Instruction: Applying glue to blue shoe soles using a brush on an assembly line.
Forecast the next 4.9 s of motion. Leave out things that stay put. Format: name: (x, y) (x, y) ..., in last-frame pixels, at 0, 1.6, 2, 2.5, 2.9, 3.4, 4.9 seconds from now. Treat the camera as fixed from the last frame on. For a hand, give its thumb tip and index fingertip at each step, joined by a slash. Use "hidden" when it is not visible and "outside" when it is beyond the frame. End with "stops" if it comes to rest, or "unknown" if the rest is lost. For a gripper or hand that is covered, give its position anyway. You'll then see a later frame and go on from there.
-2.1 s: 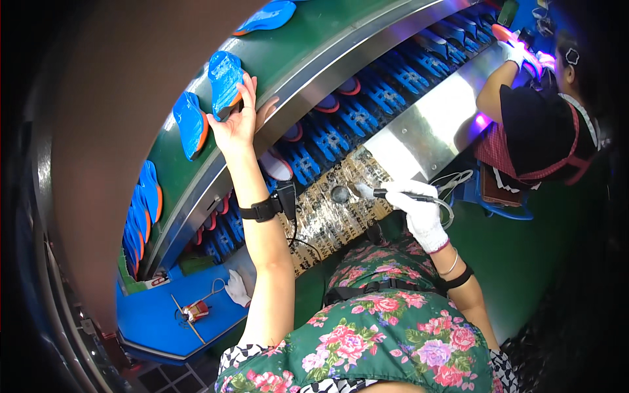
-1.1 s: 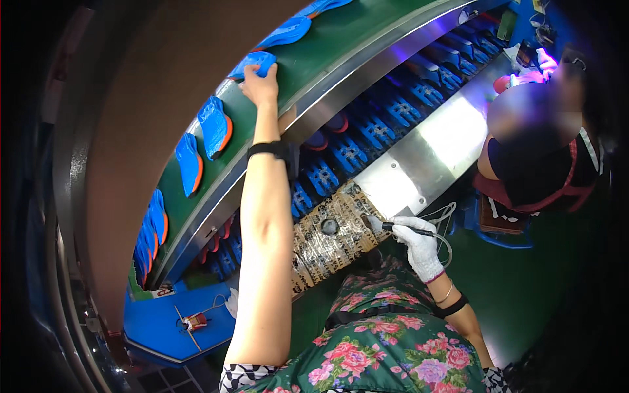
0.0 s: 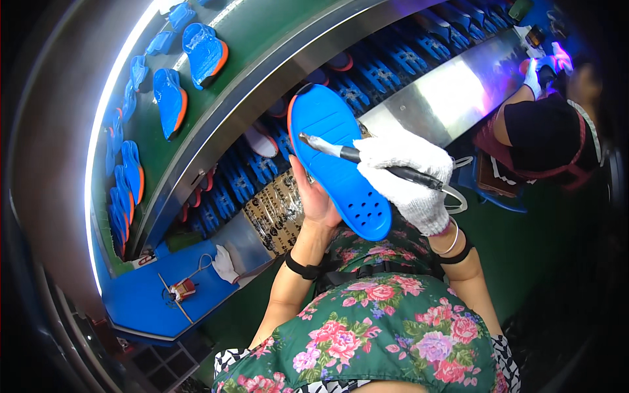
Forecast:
glue brush with black handle: (366, 159) (373, 167) (379, 179) (374, 200) (385, 202) (392, 203) (425, 161)
blue shoe sole with orange edge: (336, 162) (333, 149) (329, 135) (328, 126) (323, 130) (348, 133) (385, 138)
left hand: (282, 161)/(342, 134) (279, 154)/(333, 137) (270, 148)/(350, 147) (267, 149)/(341, 133) (262, 143)/(327, 117) (283, 120)/(357, 117) (348, 136)/(370, 131)
right hand: (373, 169)/(371, 156) (365, 194)/(363, 184) (371, 190)/(371, 184) (373, 210)/(373, 201) (381, 209)/(382, 203) (383, 215)/(382, 206) (408, 165)/(406, 156)

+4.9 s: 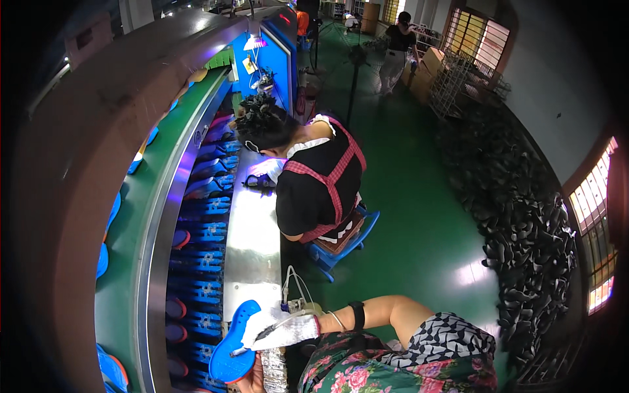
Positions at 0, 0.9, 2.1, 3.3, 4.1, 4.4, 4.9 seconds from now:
glue brush with black handle: (263, 334) (228, 335) (239, 341) (252, 367) (250, 353) (244, 340) (246, 349)
blue shoe sole with orange edge: (236, 342) (219, 348) (203, 339) (191, 345) (190, 336) (185, 320) (196, 328)
left hand: (224, 357)/(232, 338) (210, 361)/(219, 337) (202, 353)/(210, 324) (187, 359)/(196, 327) (183, 352)/(200, 320) (177, 345)/(197, 307) (182, 349)/(212, 313)
right hand: (258, 350)/(251, 346) (236, 340)/(227, 338) (246, 358)/(230, 349) (261, 370)/(243, 366) (251, 363)/(241, 359) (249, 350)/(242, 346) (255, 358)/(250, 355)

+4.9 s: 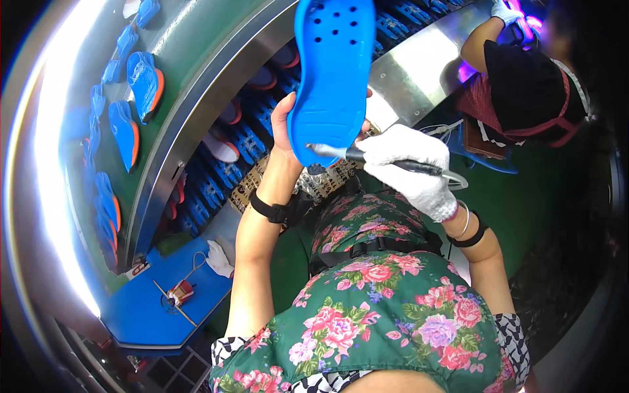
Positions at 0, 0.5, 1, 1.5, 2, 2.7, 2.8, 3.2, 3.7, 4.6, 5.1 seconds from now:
glue brush with black handle: (374, 158) (368, 173) (378, 155) (411, 73) (379, 153) (381, 130) (382, 138) (392, 144) (415, 135) (410, 106) (387, 119)
blue shoe sole with orange edge: (331, 81) (364, 91) (350, 79) (357, 98) (325, 75) (177, 33) (173, 35) stops
blue shoe sole with orange edge: outside outside outside outside outside outside outside outside outside (340, 119) (356, 146)
left hand: (286, 90)/(359, 84) (317, 87)/(369, 93) (303, 75)/(367, 74) (319, 95)/(373, 97) (282, 89)/(346, 79) (166, 59)/(199, 19) (161, 61)/(192, 19) outside outside (336, 142)/(342, 104) (309, 144)/(348, 110)
right hand: (369, 176)/(371, 170) (375, 189)/(370, 185) (372, 172)/(372, 162) (410, 86)/(405, 71) (371, 170)/(366, 160) (387, 133)/(379, 122) (382, 141)/(374, 130) (391, 147)/(386, 136) (414, 138)/(409, 130) (416, 118)/(416, 104) (392, 153)/(389, 147)

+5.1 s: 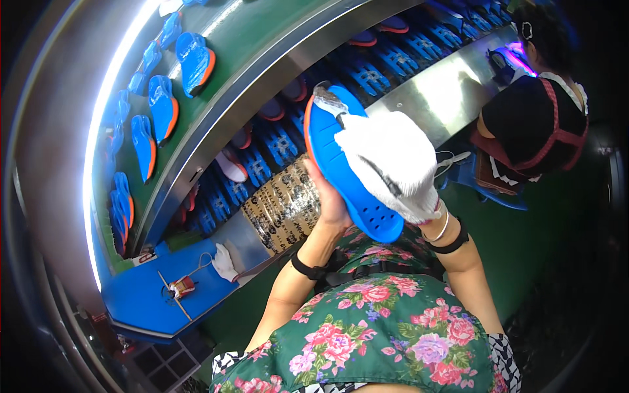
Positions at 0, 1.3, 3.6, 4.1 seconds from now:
glue brush with black handle: (354, 133) (358, 168) (397, 136) (393, 135)
blue shoe sole with orange edge: (344, 165) (321, 150) (357, 146) (348, 133)
left hand: (299, 158)/(339, 134) (268, 148)/(336, 129) (337, 133)/(360, 128) (308, 143)/(353, 130)
right hand: (360, 162)/(354, 156) (362, 189)/(355, 179) (399, 144)/(393, 133) (394, 145)/(394, 136)

